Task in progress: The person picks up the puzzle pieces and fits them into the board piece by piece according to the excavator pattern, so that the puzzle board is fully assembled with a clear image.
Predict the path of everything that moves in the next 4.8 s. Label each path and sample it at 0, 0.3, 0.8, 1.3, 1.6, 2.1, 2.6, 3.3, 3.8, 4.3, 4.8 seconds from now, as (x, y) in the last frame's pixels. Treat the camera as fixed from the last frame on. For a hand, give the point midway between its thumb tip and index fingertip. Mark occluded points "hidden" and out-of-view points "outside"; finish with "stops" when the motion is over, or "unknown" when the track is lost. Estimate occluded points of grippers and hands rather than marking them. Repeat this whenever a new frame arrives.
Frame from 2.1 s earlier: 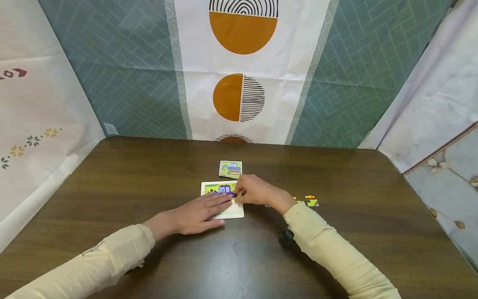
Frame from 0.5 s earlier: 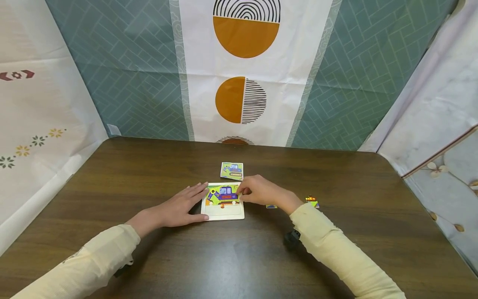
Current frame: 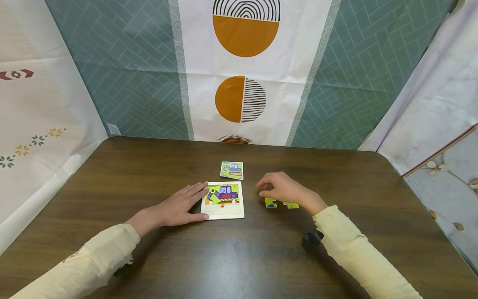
green puzzle piece with blue corner and orange tab: (270, 203) (271, 202) (270, 201) (270, 202) (269, 202) (266, 198) (259, 197) (240, 198) (228, 203) (218, 204) (211, 208)
right hand: (256, 193) (264, 198) (269, 202) (269, 204) (268, 203) (265, 199) (257, 198) (238, 201) (225, 204) (216, 206) (211, 209)

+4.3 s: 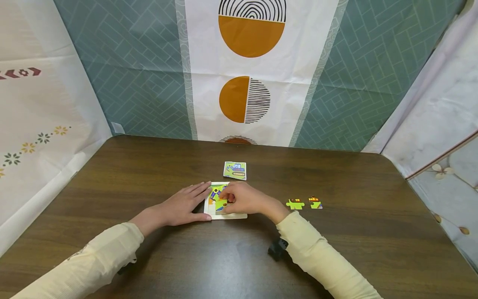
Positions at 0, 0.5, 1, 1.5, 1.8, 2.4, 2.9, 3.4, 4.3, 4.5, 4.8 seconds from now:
right hand: (219, 205) (214, 209) stops

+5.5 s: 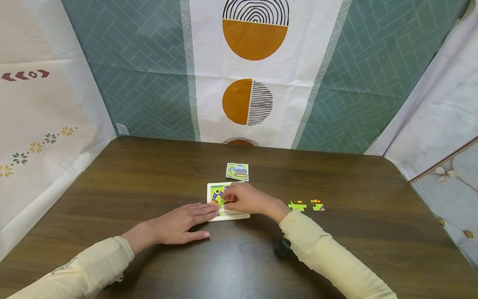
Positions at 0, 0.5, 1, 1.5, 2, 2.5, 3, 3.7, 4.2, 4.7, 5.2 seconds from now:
green puzzle piece with orange track and side tab: (297, 205) (297, 205) (297, 205) (297, 205) (298, 205) (298, 205) (293, 202) (277, 200) (260, 200) (245, 205) (234, 209)
right hand: (221, 205) (243, 196) (266, 193) (284, 199) (296, 206) (296, 209) (290, 205) (274, 202) (257, 202) (241, 208) (230, 212)

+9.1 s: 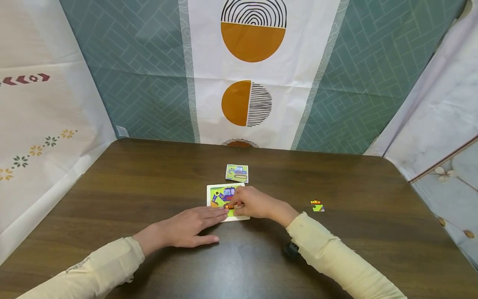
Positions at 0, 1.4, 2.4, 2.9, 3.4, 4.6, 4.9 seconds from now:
green puzzle piece with orange track and gray corner: (317, 206) hidden (316, 205) (317, 205) (317, 206) (312, 204) (308, 203)
right hand: (230, 211) (270, 199) (311, 202) (315, 207) (315, 207) (310, 206) (306, 205)

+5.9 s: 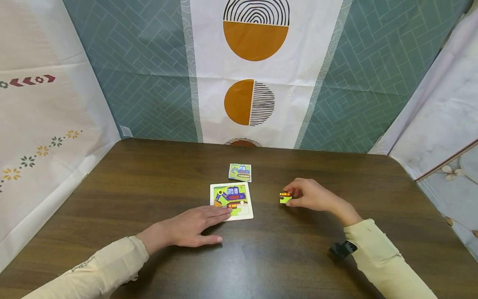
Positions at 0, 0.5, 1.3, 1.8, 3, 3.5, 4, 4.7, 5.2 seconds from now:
green puzzle piece with orange track and gray corner: (285, 198) (275, 201) (260, 198) (247, 203) (243, 208) stops
right hand: (284, 199) (273, 202) (258, 198) (245, 203) (240, 211) stops

